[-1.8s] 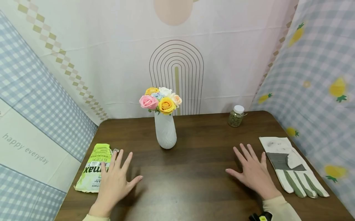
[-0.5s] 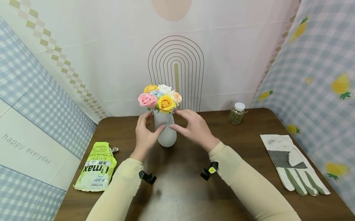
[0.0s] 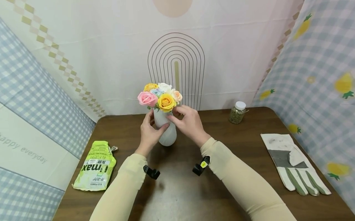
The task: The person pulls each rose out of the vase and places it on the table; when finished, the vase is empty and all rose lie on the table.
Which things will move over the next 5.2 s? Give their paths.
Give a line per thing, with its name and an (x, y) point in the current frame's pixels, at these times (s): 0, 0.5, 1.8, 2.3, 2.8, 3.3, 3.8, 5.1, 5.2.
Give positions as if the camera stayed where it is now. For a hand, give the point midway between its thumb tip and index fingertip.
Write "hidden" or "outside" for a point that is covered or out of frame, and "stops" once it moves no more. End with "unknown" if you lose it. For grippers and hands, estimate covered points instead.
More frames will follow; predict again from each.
yellow rose: (166, 103) (166, 101) (178, 95) (187, 95) (198, 91) (207, 90) (243, 81) (232, 108) (232, 111)
right hand: (171, 116) (167, 111) (173, 100) (178, 97) (186, 94) (194, 92) (227, 84) (236, 117) (235, 119)

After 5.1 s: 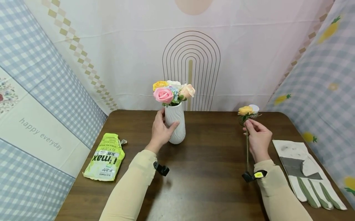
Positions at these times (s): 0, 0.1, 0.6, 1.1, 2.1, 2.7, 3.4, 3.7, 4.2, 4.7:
yellow rose: (245, 111) (245, 114) (249, 125) (252, 129) (255, 132) stops
right hand: (248, 120) (247, 123) (252, 135) (256, 138) (259, 141) (261, 139) (264, 127) (255, 125) (217, 120) (184, 112)

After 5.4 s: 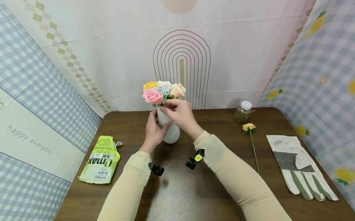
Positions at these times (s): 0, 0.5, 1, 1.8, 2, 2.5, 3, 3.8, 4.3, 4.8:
pink rose: (153, 96) (154, 97) (170, 85) (204, 86) (208, 87) (209, 81) (223, 84) (228, 83) (244, 84) (279, 89)
right hand: (163, 107) (162, 107) (168, 98) (185, 93) (188, 94) (189, 91) (198, 89) (203, 88) (217, 86) (250, 89)

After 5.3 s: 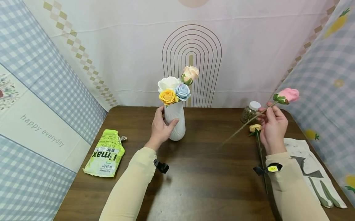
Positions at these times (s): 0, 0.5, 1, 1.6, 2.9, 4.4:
pink rose: (289, 95) (261, 97) (247, 113) (247, 125) stops
right hand: (268, 105) (257, 114) (250, 129) (249, 140) (251, 138) (184, 98)

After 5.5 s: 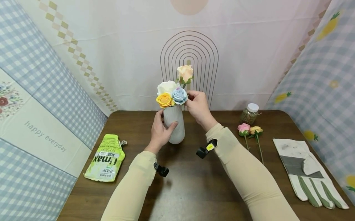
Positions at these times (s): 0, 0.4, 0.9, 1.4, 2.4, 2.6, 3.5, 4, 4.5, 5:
peach rose: (185, 72) (192, 77) (206, 77) (220, 83) (267, 93) (272, 97) (238, 112) (225, 119) (231, 126) (231, 126)
right hand: (182, 96) (182, 97) (186, 93) (195, 92) (238, 92) (243, 95) (236, 127) (233, 134) (235, 140) (235, 141)

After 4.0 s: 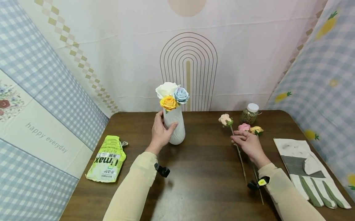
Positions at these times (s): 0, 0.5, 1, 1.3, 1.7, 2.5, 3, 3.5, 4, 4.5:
peach rose: (225, 119) (231, 126) (232, 126) (232, 126) (233, 128) stops
right hand: (233, 134) (236, 140) (235, 141) (235, 141) (236, 143) (238, 145) (239, 143) (218, 124) (185, 106) (178, 106)

